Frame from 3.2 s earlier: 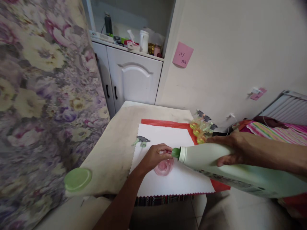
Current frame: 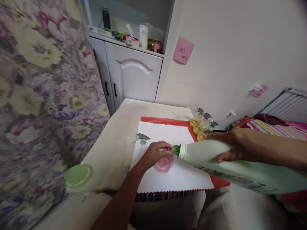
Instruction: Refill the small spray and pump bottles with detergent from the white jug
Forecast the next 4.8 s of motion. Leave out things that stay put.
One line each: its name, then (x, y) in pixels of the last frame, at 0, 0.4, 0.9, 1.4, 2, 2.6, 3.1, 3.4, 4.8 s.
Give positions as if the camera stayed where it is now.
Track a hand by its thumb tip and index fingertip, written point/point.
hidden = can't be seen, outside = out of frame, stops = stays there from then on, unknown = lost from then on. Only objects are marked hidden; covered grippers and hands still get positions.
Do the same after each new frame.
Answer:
white detergent jug: hidden (238, 165) (238, 166) (238, 165) (238, 165) (238, 164) (238, 163) (238, 163) (225, 174)

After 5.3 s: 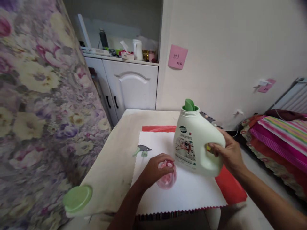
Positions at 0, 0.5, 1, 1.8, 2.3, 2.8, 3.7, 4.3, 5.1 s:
white detergent jug: (196, 142) (169, 136) stops
grey and green trigger spray head: (143, 149) (143, 149) (143, 149) (143, 149) (142, 149) (135, 148) (157, 145) (163, 155) (162, 156)
left hand: (173, 170)/(175, 163) (172, 175)/(174, 163) (171, 175)/(173, 162) (140, 151)/(142, 149) (147, 150)/(143, 153) (139, 148)/(136, 152) (171, 154)/(163, 148) (173, 165)/(166, 159) (172, 166)/(167, 159)
right hand: (208, 144)/(211, 128) (178, 136)/(182, 127) (178, 143)/(181, 136) (165, 190)/(170, 162) (166, 190)/(170, 163) (168, 188)/(171, 163) (166, 189)/(171, 163) (166, 189)/(172, 162) (163, 190)/(171, 162)

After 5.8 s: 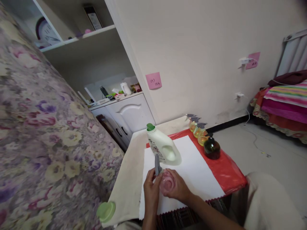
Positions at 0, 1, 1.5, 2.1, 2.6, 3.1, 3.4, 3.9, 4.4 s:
grey and green trigger spray head: (157, 165) (157, 169) (156, 170) (157, 169) (157, 171) (156, 176) (155, 175) (155, 175) (154, 171)
left hand: (163, 173)/(161, 169) (159, 178)/(159, 170) (159, 179)/(158, 170) (160, 178)/(158, 170) (161, 178)/(155, 173) (159, 179)/(157, 171) (145, 185)/(145, 180) (161, 183)/(146, 179) (152, 183)/(143, 177)
right hand: (165, 194)/(166, 170) (165, 201)/(164, 174) stops

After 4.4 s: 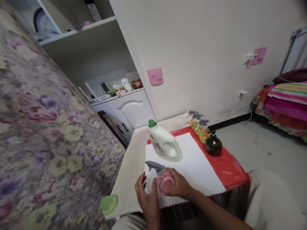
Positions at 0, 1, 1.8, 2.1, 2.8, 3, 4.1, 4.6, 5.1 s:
pink round bottle: (166, 182) (168, 181) (168, 181) (168, 182) (168, 181) (168, 181) (174, 182) (193, 165) (194, 164)
grey and green trigger spray head: (155, 167) (156, 165) (157, 166) (158, 166) (158, 165) (158, 165) (163, 166) (186, 148) (188, 150)
left hand: (154, 178)/(145, 173) (163, 172)/(158, 170) (163, 172)/(160, 170) (163, 171)/(159, 171) (163, 171)/(161, 168) (163, 170)/(161, 168) (169, 175)/(168, 166) (183, 175)/(180, 168) (191, 170)/(185, 160)
right hand: (166, 195)/(165, 169) (166, 196)/(165, 168) (166, 196)/(165, 169) (166, 196)/(165, 169) (166, 196)/(165, 169) (166, 196)/(165, 168) (173, 196)/(171, 169) (195, 176)/(190, 153) (197, 173)/(192, 152)

